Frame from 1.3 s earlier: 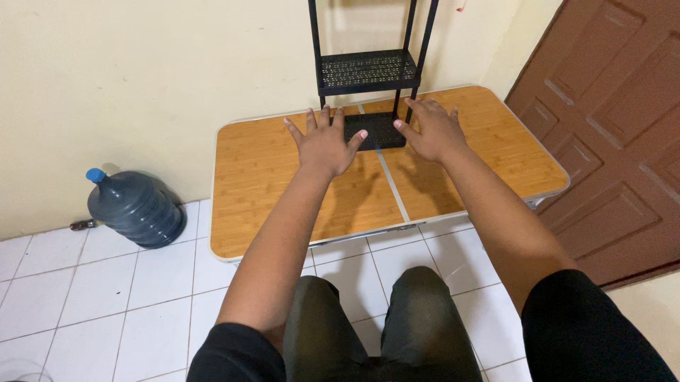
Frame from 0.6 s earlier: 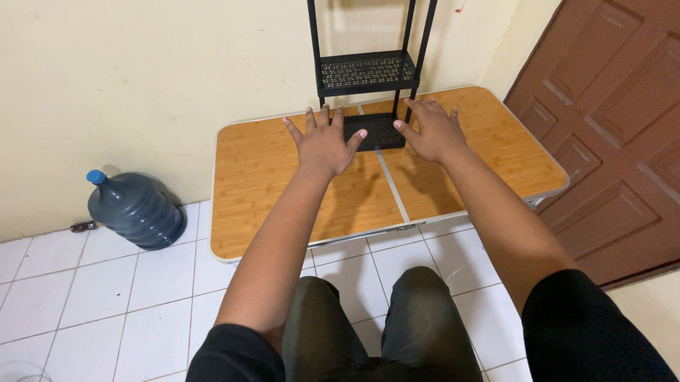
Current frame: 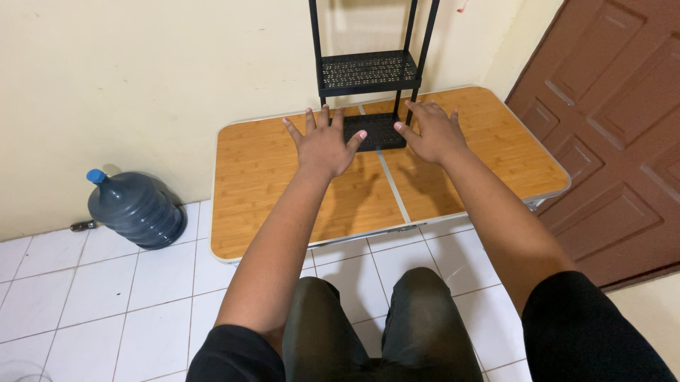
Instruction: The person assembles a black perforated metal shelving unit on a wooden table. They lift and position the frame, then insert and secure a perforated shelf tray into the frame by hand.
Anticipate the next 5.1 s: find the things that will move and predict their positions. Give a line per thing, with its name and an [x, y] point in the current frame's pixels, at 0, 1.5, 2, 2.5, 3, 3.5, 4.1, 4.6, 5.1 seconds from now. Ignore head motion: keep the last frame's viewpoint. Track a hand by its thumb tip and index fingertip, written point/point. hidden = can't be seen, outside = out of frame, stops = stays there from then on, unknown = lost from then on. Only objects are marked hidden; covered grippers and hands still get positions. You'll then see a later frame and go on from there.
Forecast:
black perforated shelving unit: [369, 70] [369, 70] [369, 70] [369, 70] [369, 70] [369, 70] [369, 70] [369, 70] outside
left hand: [363, 134]/[336, 109] [362, 135]/[335, 108] [361, 130]/[337, 106] [360, 99]/[336, 76] [360, 71]/[338, 52] [356, 25]/[326, 16] outside outside outside
right hand: [396, 126]/[410, 102] [394, 128]/[407, 103] [390, 130]/[401, 107] [390, 103]/[402, 83] [376, 75]/[387, 56] [384, 46]/[396, 35] outside outside outside

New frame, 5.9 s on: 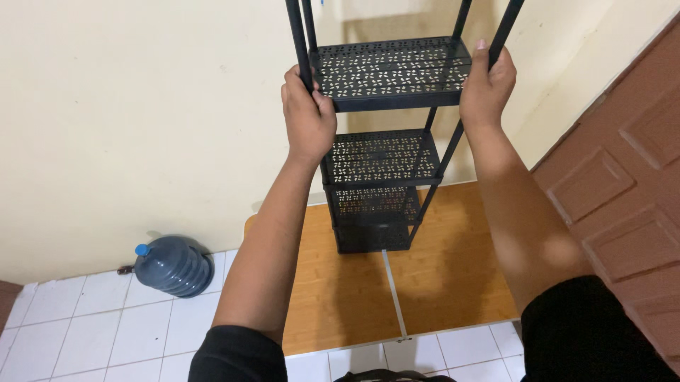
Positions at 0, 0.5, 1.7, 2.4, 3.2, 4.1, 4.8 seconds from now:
black perforated shelving unit: [382, 149] [384, 140] [410, 131] [406, 130] [422, 124] [411, 124] [428, 128]
left hand: [315, 97]/[312, 70] [316, 96]/[317, 77] [328, 83]/[329, 78] [330, 88]/[329, 81] [418, 96]/[433, 68] [508, 65]/[522, 47] [492, 61]/[505, 47]
right hand: [484, 40]/[473, 57] [486, 40]/[474, 58] [500, 64]/[480, 69] [511, 64]/[486, 83] [479, 71]/[475, 79] [488, 89]/[483, 60] [472, 95]/[463, 82]

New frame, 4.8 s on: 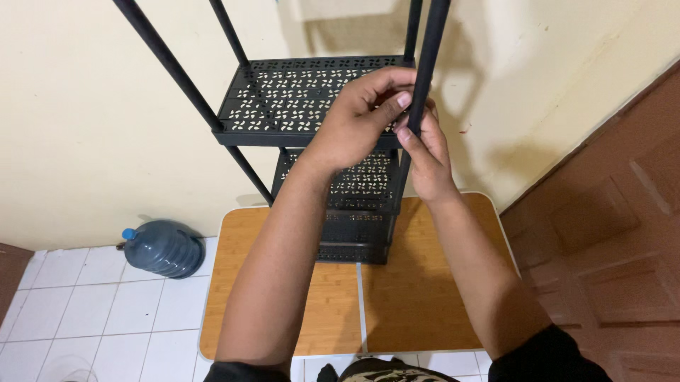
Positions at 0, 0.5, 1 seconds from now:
left hand: [412, 99]/[429, 82] [426, 103]/[442, 83] [424, 91]/[438, 72]
right hand: [403, 131]/[396, 113] [420, 119]/[409, 92] [423, 112]/[408, 94]

